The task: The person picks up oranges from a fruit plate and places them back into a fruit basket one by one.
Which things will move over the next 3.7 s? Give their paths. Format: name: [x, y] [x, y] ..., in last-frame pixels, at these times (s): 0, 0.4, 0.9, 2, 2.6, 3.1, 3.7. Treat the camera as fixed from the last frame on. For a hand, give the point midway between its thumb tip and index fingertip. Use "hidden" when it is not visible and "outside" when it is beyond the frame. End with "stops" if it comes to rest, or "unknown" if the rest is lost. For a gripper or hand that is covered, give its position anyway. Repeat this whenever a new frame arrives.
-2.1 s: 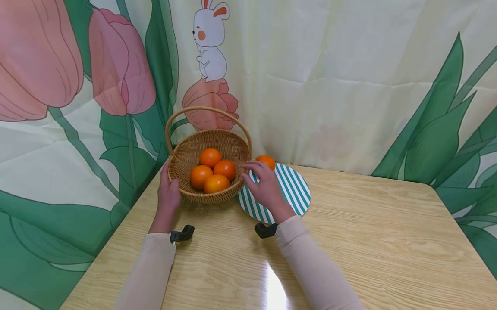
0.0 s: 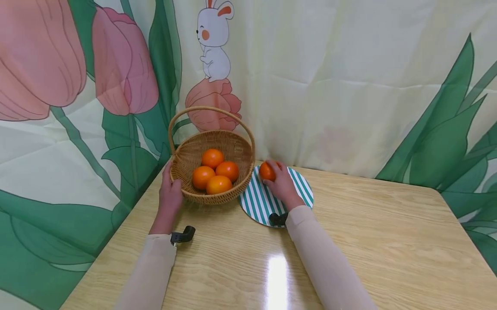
orange: [268, 171] [270, 174] [270, 175] [256, 167] [245, 162] [237, 163] [235, 169]
right hand: [267, 170] [270, 173] [270, 175] [256, 169] [244, 163] [236, 164] [236, 166]

